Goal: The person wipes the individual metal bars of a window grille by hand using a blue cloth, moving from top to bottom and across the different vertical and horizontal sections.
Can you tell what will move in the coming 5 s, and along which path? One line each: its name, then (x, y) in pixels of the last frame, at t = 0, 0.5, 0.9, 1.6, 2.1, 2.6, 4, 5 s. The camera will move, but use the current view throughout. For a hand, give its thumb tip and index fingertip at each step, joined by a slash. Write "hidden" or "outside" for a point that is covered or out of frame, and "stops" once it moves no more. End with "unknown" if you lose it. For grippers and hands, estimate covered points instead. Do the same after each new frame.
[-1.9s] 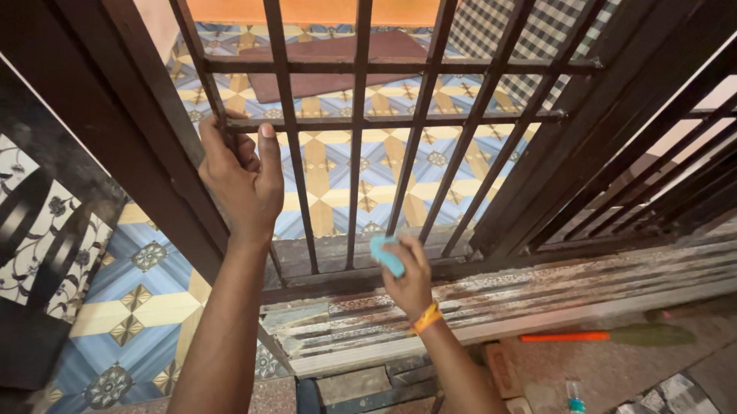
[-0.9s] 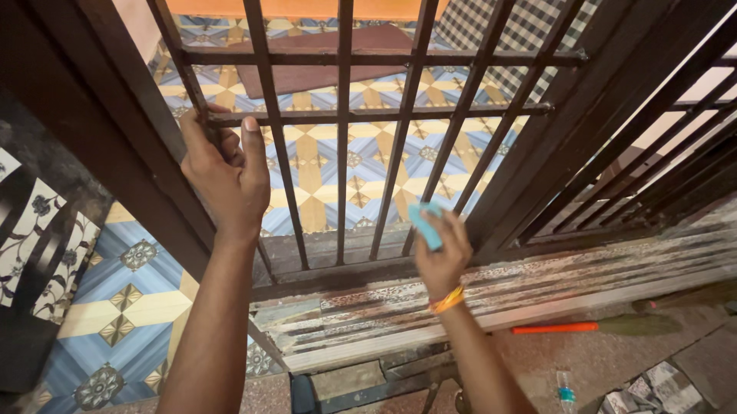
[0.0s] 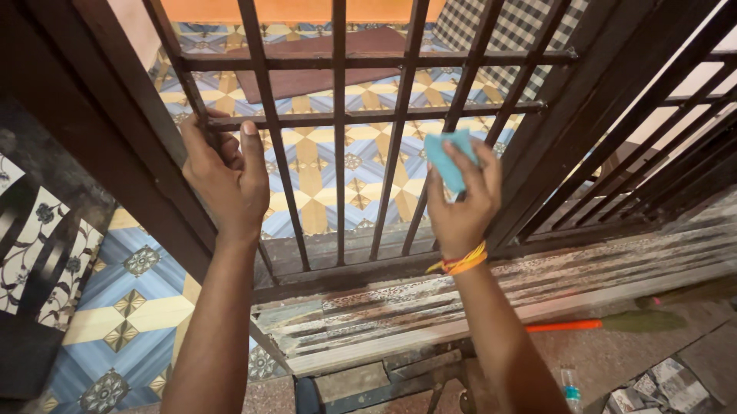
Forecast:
blue cloth: (450, 158) (415, 242) (450, 165) (412, 257) (459, 137) (411, 256) (469, 210) (442, 248)
right hand: (434, 168)/(447, 145) (413, 249)/(415, 230) (436, 176)/(451, 153) (407, 262)/(412, 247) (442, 153)/(457, 127) (407, 260)/(412, 247) (456, 214)/(468, 197) (435, 252)/(441, 239)

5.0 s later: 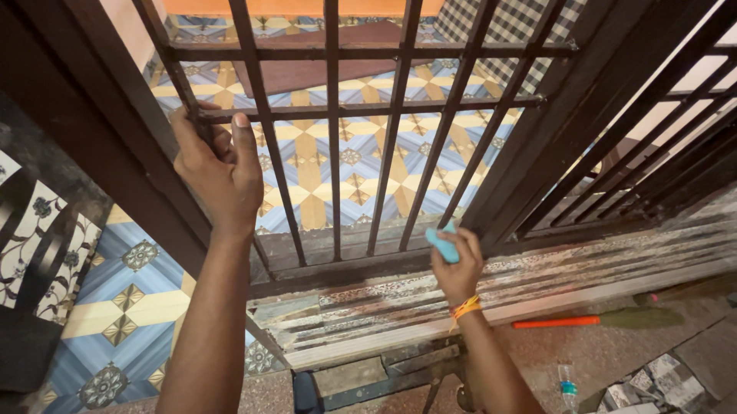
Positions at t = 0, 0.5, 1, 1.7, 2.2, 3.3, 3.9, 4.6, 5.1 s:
blue cloth: (442, 243) (496, 152) (439, 247) (495, 150) (442, 244) (453, 221) (493, 157) (446, 237) (494, 149)
right hand: (435, 247)/(441, 234) (480, 158)/(496, 138) (435, 251)/(440, 238) (482, 156)/(496, 140) (435, 248)/(441, 237) (443, 239)/(451, 214) (483, 164)/(492, 146) (444, 244)/(446, 231) (486, 157)/(498, 140)

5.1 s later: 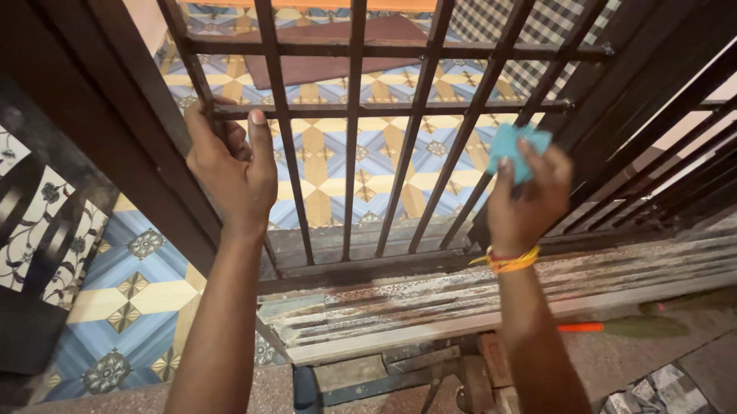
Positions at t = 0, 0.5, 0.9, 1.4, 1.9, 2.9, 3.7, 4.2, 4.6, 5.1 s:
blue cloth: (516, 151) (468, 221) (458, 234) (502, 172) (457, 248) (493, 226) (533, 147) (459, 232) (439, 221) (458, 158)
right hand: (507, 159)/(521, 141) (461, 231)/(467, 215) (456, 243)/(461, 229) (492, 181)/(503, 164) (455, 256)/(456, 244) (485, 232)/(492, 218) (523, 153)/(535, 137) (454, 240)/(456, 225) (437, 234)/(439, 219) (448, 173)/(455, 151)

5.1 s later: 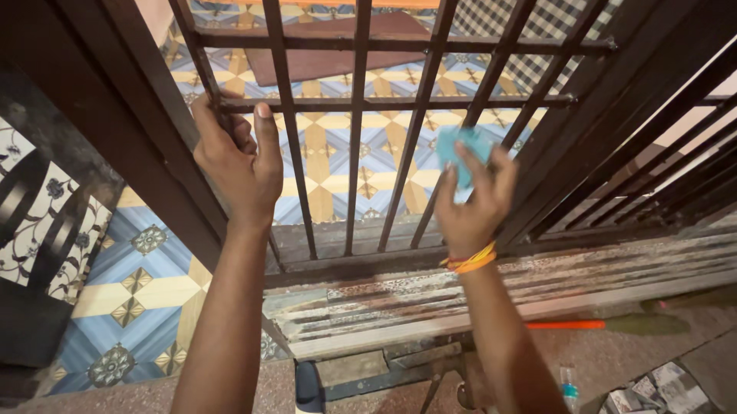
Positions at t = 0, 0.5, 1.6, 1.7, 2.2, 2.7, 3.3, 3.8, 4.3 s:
blue cloth: (463, 154) (416, 249) (420, 239) (416, 249) (401, 192) (399, 191) (388, 226) (340, 139) (345, 255)
right hand: (452, 169)/(460, 147) (416, 260)/(414, 246) (419, 249)/(418, 234) (416, 258)/(415, 243) (397, 202)/(397, 188) (394, 204)/(396, 185) (382, 234)/(382, 218) (343, 161)/(337, 133) (345, 268)/(337, 253)

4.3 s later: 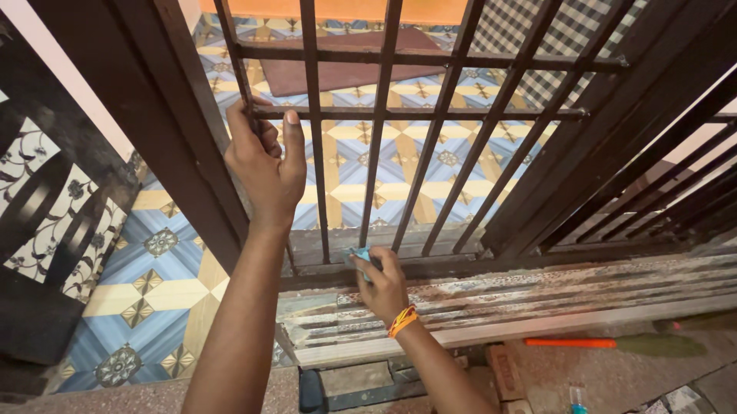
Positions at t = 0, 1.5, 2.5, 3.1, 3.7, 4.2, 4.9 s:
blue cloth: (360, 258) (330, 216) (326, 263) (349, 272) (256, 116) (282, 219) (279, 234)
left hand: (292, 108)/(268, 107) (248, 132)/(267, 103) (270, 119)/(264, 101) (356, 274)/(337, 248) (254, 111)/(219, 71) (288, 215)/(270, 193) (290, 234)/(268, 223)
right hand: (359, 270)/(353, 256) (325, 228)/(318, 212) (336, 276)/(321, 263) (381, 280)/(373, 243) (517, 138)/(499, 152) (519, 138)/(503, 150) (524, 141)/(509, 150)

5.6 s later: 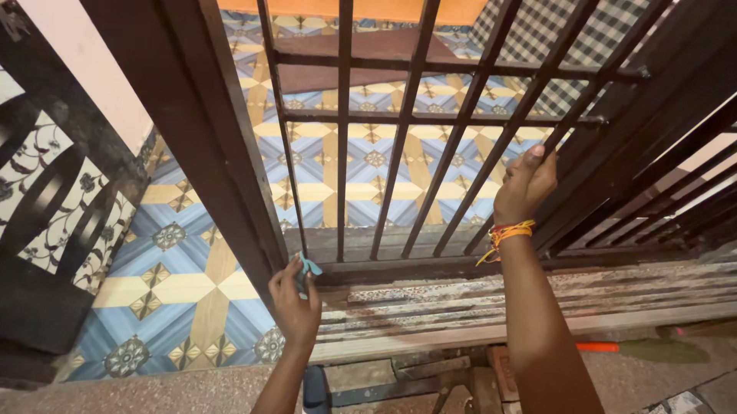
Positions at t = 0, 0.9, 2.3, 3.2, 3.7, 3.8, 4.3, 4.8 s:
blue cloth: (306, 270) (367, 259) (401, 270) (335, 169) (335, 247) (334, 248) (338, 148) (336, 240)
left hand: (309, 277)/(300, 262) (378, 290)/(387, 274) (396, 286)/(401, 277) (351, 170)/(320, 166) (344, 248)/(322, 237) (344, 249)/(320, 235) (345, 150)/(319, 126) (344, 243)/(331, 228)
right hand: (542, 147)/(521, 160) (535, 144)/(517, 151) (531, 140)/(524, 143) (526, 141)/(522, 148) stops

